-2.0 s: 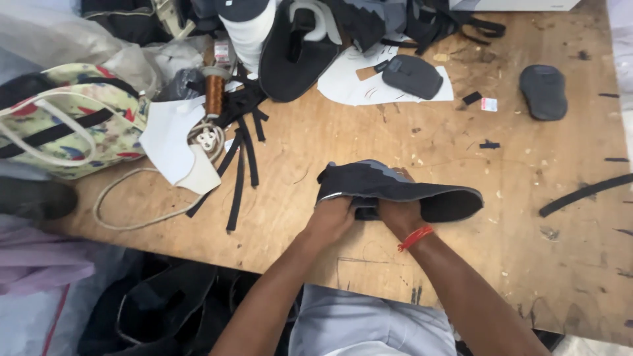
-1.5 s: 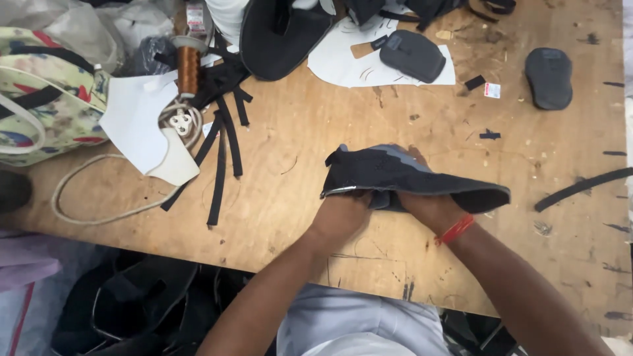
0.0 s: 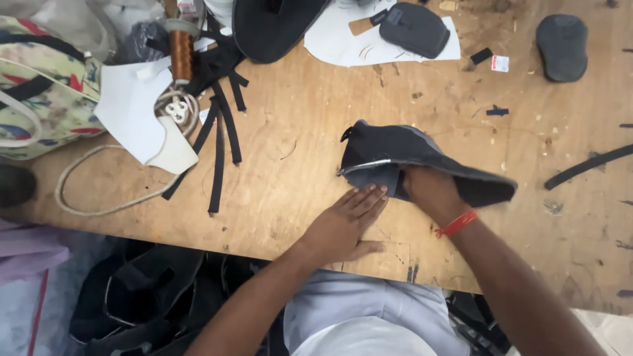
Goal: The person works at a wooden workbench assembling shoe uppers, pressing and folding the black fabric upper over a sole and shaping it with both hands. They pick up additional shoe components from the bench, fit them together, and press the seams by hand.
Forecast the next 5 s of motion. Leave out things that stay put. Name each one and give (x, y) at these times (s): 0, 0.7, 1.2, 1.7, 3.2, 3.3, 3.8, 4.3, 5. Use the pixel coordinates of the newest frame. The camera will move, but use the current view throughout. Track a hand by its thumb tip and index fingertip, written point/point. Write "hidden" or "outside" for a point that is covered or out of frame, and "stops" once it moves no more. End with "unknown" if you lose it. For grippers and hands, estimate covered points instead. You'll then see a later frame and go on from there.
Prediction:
black shoe upper with grey trim: (420, 161) (379, 202) hidden hidden hidden hidden hidden hidden hidden
black shoe upper with grey trim: (275, 26) (275, 26) outside outside outside (424, 305) (362, 180) (383, 156) (377, 177)
black shoe upper with grey trim: outside outside outside outside (320, 3) (311, 23) stops
left hand: (383, 250)/(381, 198) (345, 209)/(372, 194) (261, 59)/(245, 39) outside (280, 85)/(286, 77) (297, 147)/(301, 154) (389, 191)/(379, 160) (363, 187)/(371, 160) (384, 177)/(385, 154)
right hand: (407, 178)/(401, 162) (381, 247)/(354, 230) (438, 233)/(432, 228) unknown

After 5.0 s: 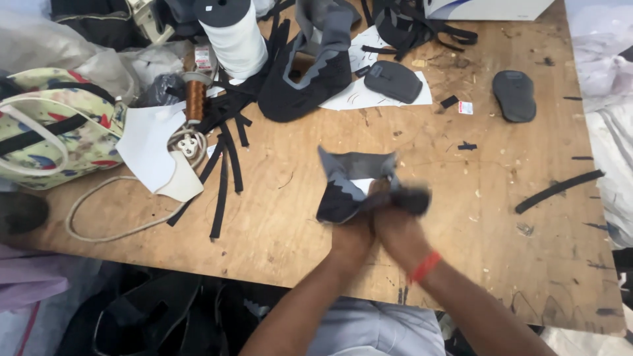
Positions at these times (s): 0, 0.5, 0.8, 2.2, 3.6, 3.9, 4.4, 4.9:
black shoe upper with grey trim: (368, 193) (391, 171) (388, 178) (384, 193) (385, 179) (366, 201) (370, 196) (384, 181)
left hand: (375, 206)/(376, 186) (373, 212)/(378, 181) (382, 208)/(383, 188) (395, 202)/(395, 182) (358, 204)/(365, 196) (355, 243)/(360, 230) (357, 223)/(364, 198) (359, 200)/(370, 184)
right hand: (379, 217)/(376, 214) (398, 201)/(394, 184) (392, 197)/(392, 193) (389, 201)/(378, 189) (391, 224)/(384, 193) (382, 227)/(364, 209) (382, 228)/(374, 198) (393, 213)/(386, 192)

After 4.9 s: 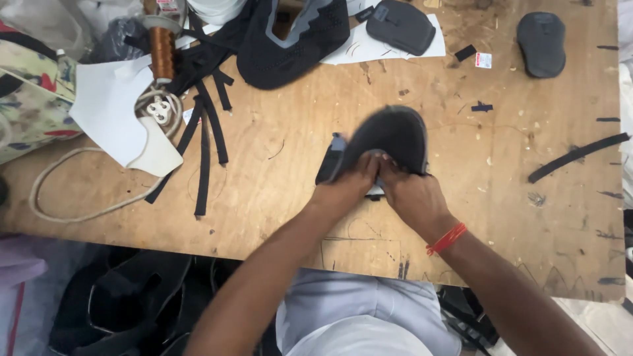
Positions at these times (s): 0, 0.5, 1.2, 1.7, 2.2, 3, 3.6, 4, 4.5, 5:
black shoe upper with grey trim: (378, 146) (375, 185) (383, 172) (352, 153) (310, 163) (327, 166) (330, 166) (325, 164) (323, 164) (327, 166)
left hand: (350, 169)/(362, 150) (366, 194)/(383, 170) (361, 208)/(377, 191) (369, 181)/(370, 173) (321, 170)/(324, 164) (327, 202)/(331, 181) (330, 203)/(329, 183) (329, 204)/(326, 183) (331, 185)/(332, 171) (339, 182)/(338, 167)
right hand: (388, 182)/(381, 159) (386, 200)/(373, 168) (399, 186)/(392, 172) (348, 203)/(349, 167) (350, 165)/(357, 170) (351, 166)/(353, 158) (350, 164)/(350, 154) (341, 166)/(351, 158) (354, 166)/(353, 160) (349, 175)/(348, 161)

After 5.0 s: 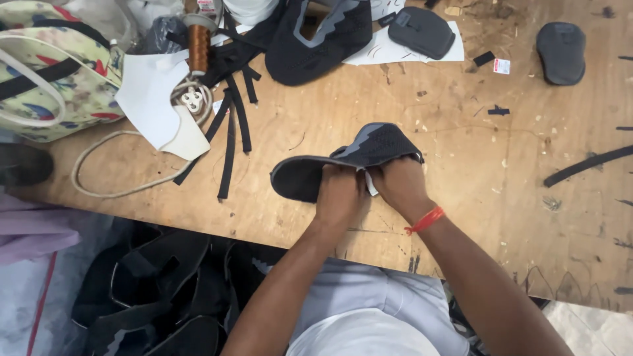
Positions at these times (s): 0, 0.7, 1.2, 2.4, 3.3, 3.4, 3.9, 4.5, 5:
black shoe upper with grey trim: (346, 158) (371, 161) (344, 147) (349, 155) (360, 171) (356, 173) (358, 167) (360, 171) (382, 172)
left hand: (356, 175)/(356, 161) (387, 225)/(385, 212) (351, 169)/(357, 158) (363, 162)/(371, 146) (356, 183)/(362, 155) (355, 181)/(358, 152) (356, 223)/(353, 208) (379, 219)/(383, 191) (373, 187)/(368, 158)
right hand: (367, 167)/(367, 153) (371, 168)/(377, 164) (378, 172)/(380, 168) (385, 178)/(383, 172) (365, 224)/(372, 189) (363, 221)/(371, 187) (352, 188)/(347, 171) (392, 183)/(394, 156) (372, 232)/(367, 227)

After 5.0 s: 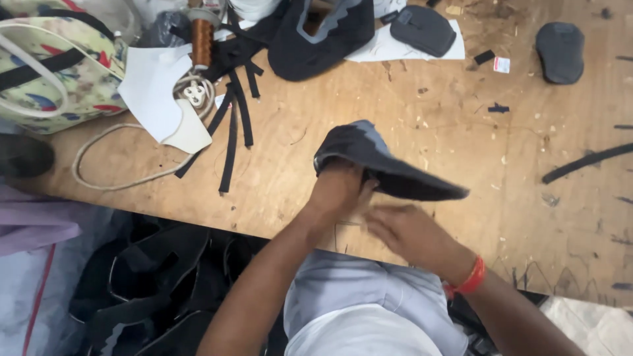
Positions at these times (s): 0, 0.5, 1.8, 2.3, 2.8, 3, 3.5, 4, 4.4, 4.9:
black shoe upper with grey trim: (381, 166) (399, 151) (391, 146) (384, 145) (383, 144) (380, 141) (382, 138) (380, 150) (380, 151) (376, 156)
left hand: (372, 182)/(367, 153) (363, 161)/(360, 149) (354, 156)/(349, 158) (346, 152)/(342, 149) (343, 159)/(342, 153) (340, 153)/(340, 147) (344, 156)/(341, 145) (343, 162)/(342, 152) stops
right hand: (371, 225)/(367, 220) (379, 156)/(372, 144) (370, 163)/(372, 156) (353, 154)/(360, 143) (361, 153)/(364, 148) (356, 170)/(355, 169) (361, 153)/(355, 137) (362, 181)/(365, 147) (359, 174)/(355, 168) (356, 184)/(360, 179)

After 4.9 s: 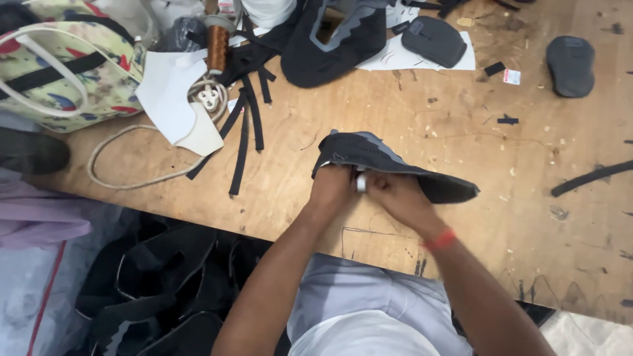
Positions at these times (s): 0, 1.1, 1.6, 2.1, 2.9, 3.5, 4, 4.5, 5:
black shoe upper with grey trim: (388, 165) (403, 161) (406, 164) (402, 162) (415, 161) (417, 161) (410, 169) (418, 168) (411, 167)
left hand: (351, 173)/(354, 159) (366, 180)/(360, 176) (359, 188)/(364, 176) (361, 178)/(363, 166) (374, 193)/(370, 185) (378, 198)/(379, 171) (408, 227)/(397, 172) (406, 240)/(399, 187) (373, 164)/(388, 131)
right hand: (367, 192)/(371, 188) (377, 176)/(380, 151) (390, 176)/(380, 153) (385, 162)/(380, 144) (412, 166)/(405, 148) (404, 171)/(394, 150) (413, 219)/(396, 211) (388, 193)/(379, 178) (361, 195)/(359, 181)

